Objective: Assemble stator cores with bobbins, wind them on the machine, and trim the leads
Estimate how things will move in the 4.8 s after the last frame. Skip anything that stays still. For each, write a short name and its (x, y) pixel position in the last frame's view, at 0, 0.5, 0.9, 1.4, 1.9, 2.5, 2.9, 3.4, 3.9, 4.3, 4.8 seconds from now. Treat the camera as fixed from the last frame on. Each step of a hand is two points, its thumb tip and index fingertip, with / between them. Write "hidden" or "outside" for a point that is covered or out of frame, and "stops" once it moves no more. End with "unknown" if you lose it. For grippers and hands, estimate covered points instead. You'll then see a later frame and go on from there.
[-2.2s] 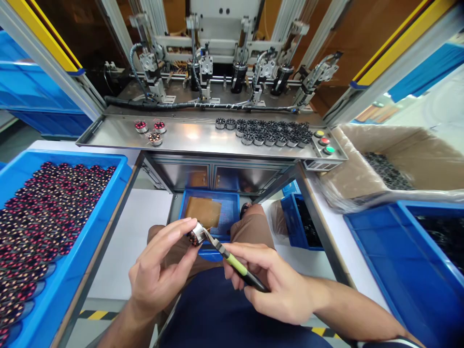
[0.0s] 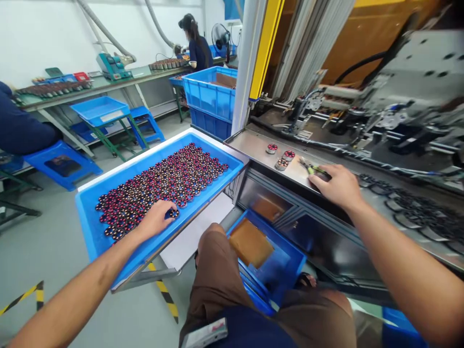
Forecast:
green and black wire cutters: (313, 170) (314, 170) (316, 167) (323, 166) (338, 174) stops
red-wound stator core: (272, 148) (272, 148) (272, 148) (265, 134) (292, 242) (320, 281) (319, 276) (324, 293) (326, 291) (322, 283) (314, 284)
left hand: (174, 218)/(177, 211) (208, 177)/(204, 169) (277, 138)/(272, 133) (281, 137)/(272, 123) (315, 263)/(330, 230) (347, 302)/(407, 291) (352, 307)/(376, 260) (363, 333)/(379, 276) (357, 325)/(382, 278) (362, 319)/(373, 287) (345, 313)/(359, 284)
right hand: (311, 176)/(316, 169) (313, 175)/(314, 170) (313, 172)/(318, 166) (317, 169)/(322, 163) (366, 275)/(336, 261) outside/(350, 339) outside (417, 344)/(390, 345) outside/(415, 342) (422, 334)/outside outside/(417, 337)

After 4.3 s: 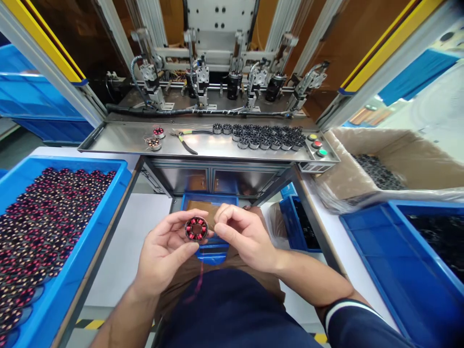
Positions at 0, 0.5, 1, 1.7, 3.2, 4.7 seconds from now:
red-wound stator core: (196, 229) (198, 231) (196, 234) (192, 232) (192, 237) (190, 244)
left hand: (198, 241)/(196, 215) (205, 239)/(196, 218) (201, 242)/(195, 223) (202, 241)/(192, 220) (202, 245)/(194, 223) (201, 256)/(198, 229)
right hand: (215, 226)/(223, 234) (209, 252)/(219, 227) (209, 248)/(215, 226) (214, 244)/(216, 247) (212, 230)/(214, 237) (214, 249)/(211, 236)

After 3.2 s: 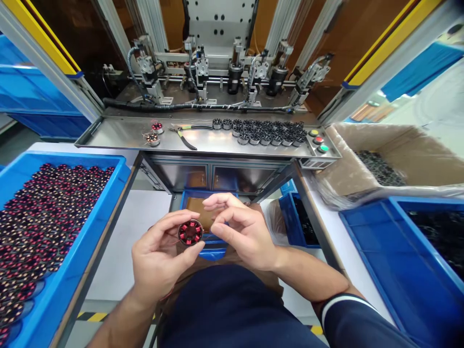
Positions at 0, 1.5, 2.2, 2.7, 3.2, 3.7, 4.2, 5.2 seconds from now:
red-wound stator core: (191, 233) (189, 240) (194, 244) (188, 236) (194, 239) (197, 238) (197, 234) (200, 227)
left hand: (201, 240)/(192, 218) (200, 251)/(197, 224) (206, 256)/(205, 227) (200, 244)/(192, 219) (207, 250)/(201, 221) (207, 252)/(204, 221) (211, 243)/(192, 224) (187, 237)/(193, 231)
right hand: (210, 225)/(213, 233) (213, 245)/(209, 232) (215, 246)/(210, 247) (214, 244)/(217, 249) (214, 260)/(211, 230) (213, 255)/(211, 253) (217, 235)/(211, 237) (214, 217)/(215, 226)

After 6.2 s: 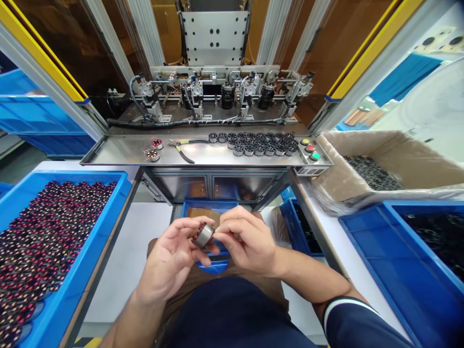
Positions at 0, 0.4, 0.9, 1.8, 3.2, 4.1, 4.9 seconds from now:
red-wound stator core: (204, 235) (207, 245) (205, 242) (199, 240) (198, 238) (179, 248) (201, 241)
left hand: (187, 252)/(199, 227) (192, 241)/(214, 239) (206, 254)/(210, 238) (209, 255)/(179, 226) (195, 261)/(202, 236) (158, 253)/(174, 235) (196, 259)/(200, 227)
right hand: (218, 235)/(217, 238) (219, 244)/(218, 246) (217, 263)/(217, 234) (210, 227)/(217, 236) (217, 245)/(211, 248) (201, 240)/(201, 249) (207, 240)/(213, 242)

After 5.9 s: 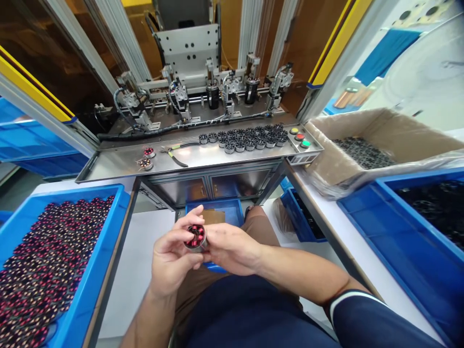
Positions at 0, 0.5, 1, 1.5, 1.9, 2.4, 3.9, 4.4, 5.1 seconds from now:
green and black wire cutters: (175, 152) (175, 152) (175, 152) (175, 152) (175, 152) (172, 152) (217, 258) (218, 254) (215, 251)
red-wound stator core: (194, 237) (200, 239) (198, 239) (196, 239) (194, 252) (153, 241) (175, 236) stops
left hand: (203, 255)/(189, 232) (207, 252)/(197, 224) (206, 251)/(196, 227) (202, 256)/(189, 228) (194, 266)/(192, 249) (149, 245)/(145, 232) (182, 243)/(172, 223) (170, 246)/(166, 231) (174, 244)/(170, 233)
right hand: (210, 236)/(192, 244) (207, 256)/(201, 231) (208, 236)/(214, 241) (217, 251)/(218, 233) (211, 234)/(215, 235) (172, 166)/(171, 145) (218, 274)/(194, 243) (224, 269)/(195, 239) (220, 264)/(194, 237)

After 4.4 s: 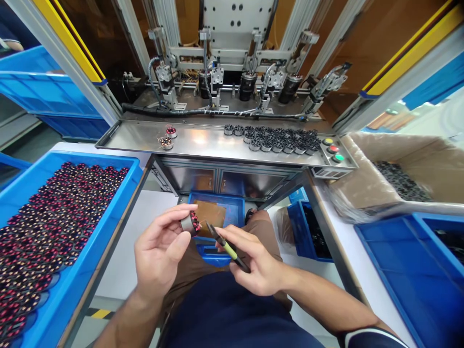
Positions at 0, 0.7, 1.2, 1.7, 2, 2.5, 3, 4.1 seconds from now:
green and black wire cutters: (229, 249) (225, 244) (223, 248) (236, 237) (244, 252) (237, 259) (233, 255) (244, 234)
red-wound stator core: (191, 223) (192, 224) (197, 231) (197, 231) (197, 227) (197, 227) (196, 227) (176, 228)
left hand: (188, 231)/(187, 215) (191, 230)/(192, 218) (195, 240)/(196, 225) (198, 238)/(188, 220) (196, 236)/(199, 225) (194, 237)/(188, 221) (196, 238)/(183, 220) (171, 237)/(171, 198)
right hand: (233, 266)/(213, 230) (230, 260)/(211, 228) (229, 265)/(210, 229) (239, 255)/(222, 218) (254, 279)/(227, 233) (254, 288)/(222, 239) (250, 288)/(217, 239) (246, 263)/(233, 222)

